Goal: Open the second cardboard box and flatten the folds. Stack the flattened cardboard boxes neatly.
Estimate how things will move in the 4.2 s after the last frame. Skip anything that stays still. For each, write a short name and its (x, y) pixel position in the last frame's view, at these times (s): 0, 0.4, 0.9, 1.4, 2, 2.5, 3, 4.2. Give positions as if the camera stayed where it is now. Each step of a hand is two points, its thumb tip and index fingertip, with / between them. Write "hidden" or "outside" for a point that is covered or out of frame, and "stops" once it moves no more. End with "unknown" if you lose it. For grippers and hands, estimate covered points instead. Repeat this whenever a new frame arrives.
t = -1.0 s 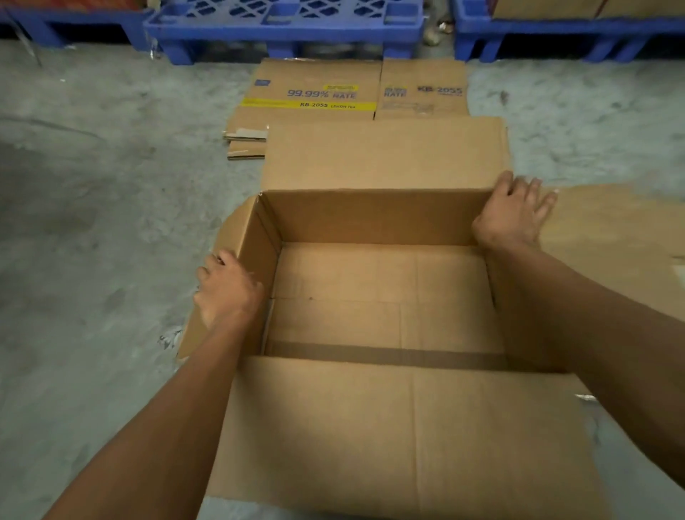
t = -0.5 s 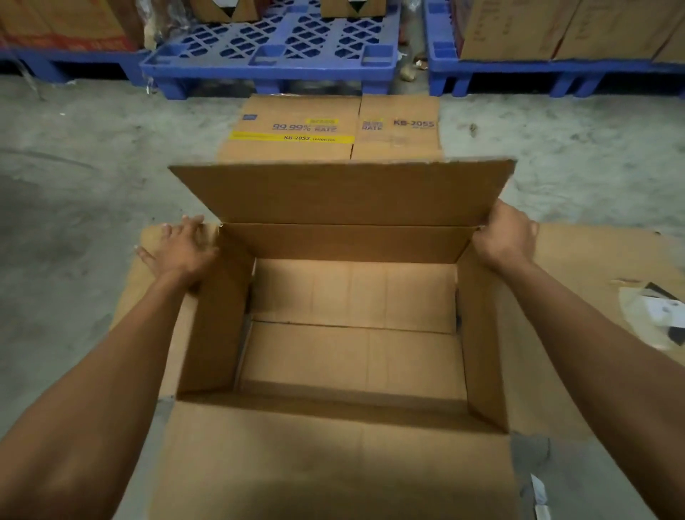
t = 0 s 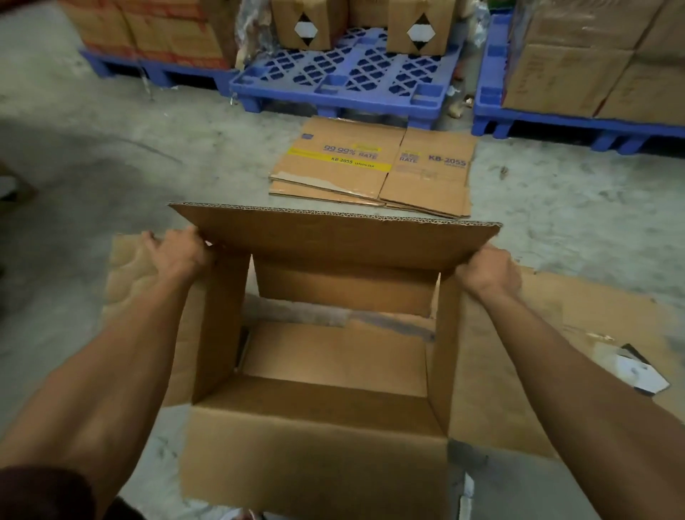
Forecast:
KB-2041 cardboard box: (326, 332) (327, 295) (331, 286) (321, 304) (311, 327) (306, 319) (268, 346) (267, 363)
left hand: (211, 248)/(205, 249) (119, 245)/(119, 242) (154, 233)/(150, 239) (176, 292)/(178, 298) (204, 294)/(197, 283) (240, 286)/(229, 266) (269, 344)/(267, 328) (248, 419)/(215, 440)
right hand: (463, 267)/(473, 260) (489, 219)/(486, 213) (497, 237)/(498, 234) (470, 281)/(469, 270) (452, 313)/(427, 289) (381, 284)/(406, 264) (313, 347)/(317, 331) (397, 403)/(399, 400)

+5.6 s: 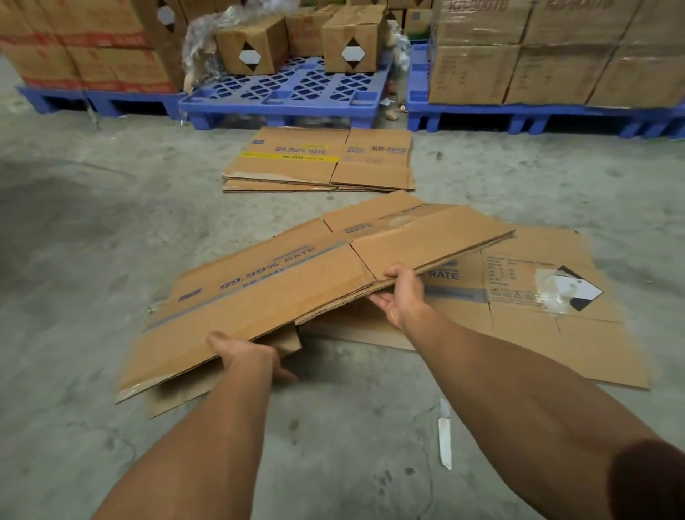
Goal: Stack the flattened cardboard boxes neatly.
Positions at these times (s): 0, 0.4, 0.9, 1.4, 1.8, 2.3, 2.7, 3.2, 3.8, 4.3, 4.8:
KB-2041 cardboard box: (305, 273) (386, 249) (483, 272) (465, 281) (467, 280) (465, 273) (476, 255) (475, 135) (311, 60) (296, 52) (314, 143)
flattened cardboard box with diamond label: (476, 295) (476, 295) (476, 295) (476, 295) (446, 368) (445, 335) (445, 309) (429, 209) (352, 148) (327, 151) (323, 222)
left hand: (221, 332)/(242, 358) (262, 277)/(270, 278) (391, 307)/(396, 307) (375, 326)/(373, 327) (371, 316)/(356, 328) (371, 302)/(372, 313) (382, 271)/(385, 271) (364, 143)/(364, 142) (219, 85)/(225, 88) (224, 76)/(224, 76) (262, 167)/(266, 169)
right hand: (383, 277)/(386, 272) (443, 282)/(448, 273) (537, 336)/(530, 337) (506, 351)/(515, 357) (524, 348)/(529, 364) (537, 324)/(531, 339) (538, 287)/(535, 293) (555, 175)/(541, 189) (364, 78)/(371, 82) (343, 76)/(351, 84) (339, 166)/(343, 177)

